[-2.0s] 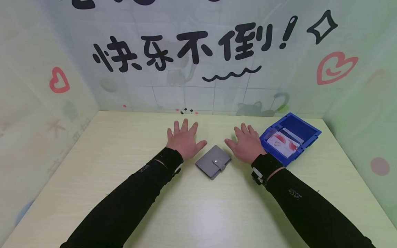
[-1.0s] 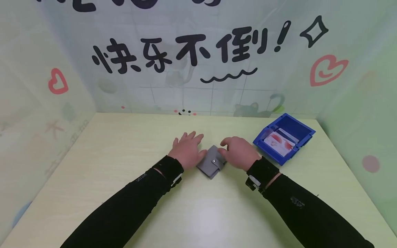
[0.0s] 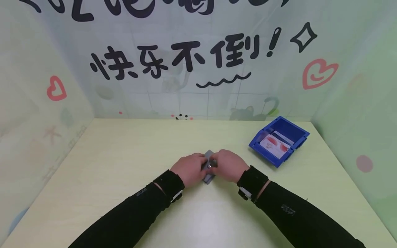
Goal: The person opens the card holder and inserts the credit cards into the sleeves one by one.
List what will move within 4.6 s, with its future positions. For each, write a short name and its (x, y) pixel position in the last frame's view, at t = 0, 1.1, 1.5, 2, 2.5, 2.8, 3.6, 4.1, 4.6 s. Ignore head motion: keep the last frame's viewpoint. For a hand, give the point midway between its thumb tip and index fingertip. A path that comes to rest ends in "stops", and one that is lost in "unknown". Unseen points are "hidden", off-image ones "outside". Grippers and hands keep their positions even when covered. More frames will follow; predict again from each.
left hand: (204, 168) (205, 171) (205, 171) (204, 172) (204, 173) (203, 173) (219, 173) (214, 166) (198, 156)
right hand: (207, 169) (207, 169) (208, 167) (210, 167) (211, 167) (212, 167) (225, 167) stops

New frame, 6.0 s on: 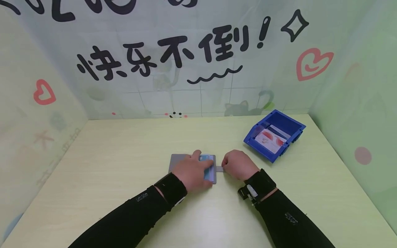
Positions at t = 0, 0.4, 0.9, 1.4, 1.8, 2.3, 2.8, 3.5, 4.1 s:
left hand: (209, 170) (208, 171) (207, 168) (199, 161) (187, 158) (181, 159) (179, 163) (184, 167) (185, 167)
right hand: (220, 166) (221, 166) (220, 166) (220, 166) (220, 166) (221, 166) (221, 165) (254, 134) (264, 141)

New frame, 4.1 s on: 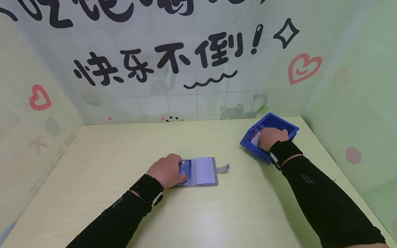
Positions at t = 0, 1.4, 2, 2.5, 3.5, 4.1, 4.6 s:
pink floral credit card: hidden hidden hidden (258, 138) (244, 137) (219, 148) (207, 158)
left hand: (182, 170) (183, 170) (182, 170) (182, 170) (185, 158) (193, 153) (198, 154)
right hand: (259, 143) (257, 139) (258, 139) (257, 137) (242, 131) (220, 142) (210, 149)

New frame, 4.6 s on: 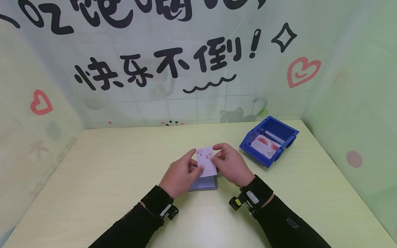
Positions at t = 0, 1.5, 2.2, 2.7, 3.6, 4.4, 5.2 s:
pink floral credit card: (207, 162) (184, 172) (186, 173) (189, 174) (195, 174) (200, 174) (201, 174)
left hand: (197, 157) (179, 163) (181, 164) (183, 166) (188, 168) (193, 169) (194, 170)
right hand: (209, 152) (205, 175) (205, 176) (206, 175) (206, 175) (207, 175) (206, 169)

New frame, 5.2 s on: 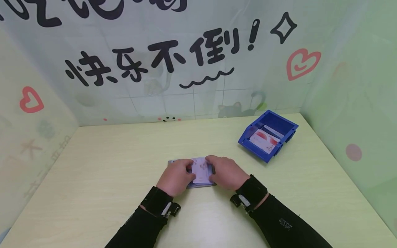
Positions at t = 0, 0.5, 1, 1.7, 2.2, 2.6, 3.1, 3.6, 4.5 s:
pink floral credit card: (200, 171) (200, 171) (201, 171) (199, 168) (197, 165) (189, 166) (184, 169) (182, 171) (182, 172)
left hand: (192, 167) (194, 168) (194, 169) (198, 169) (198, 164) (189, 161) (180, 159) (178, 164) (177, 169)
right hand: (205, 166) (204, 163) (205, 162) (204, 158) (200, 157) (203, 164) (203, 167) (203, 167) (206, 163)

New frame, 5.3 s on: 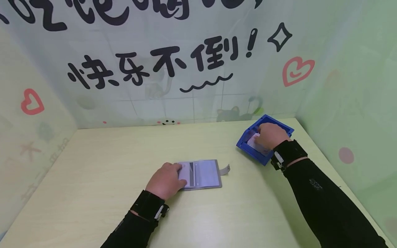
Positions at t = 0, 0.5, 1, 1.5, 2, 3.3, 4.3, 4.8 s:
right hand: (251, 137) (253, 142) (253, 141) (253, 141) (253, 141) (253, 142) (256, 138) (257, 131)

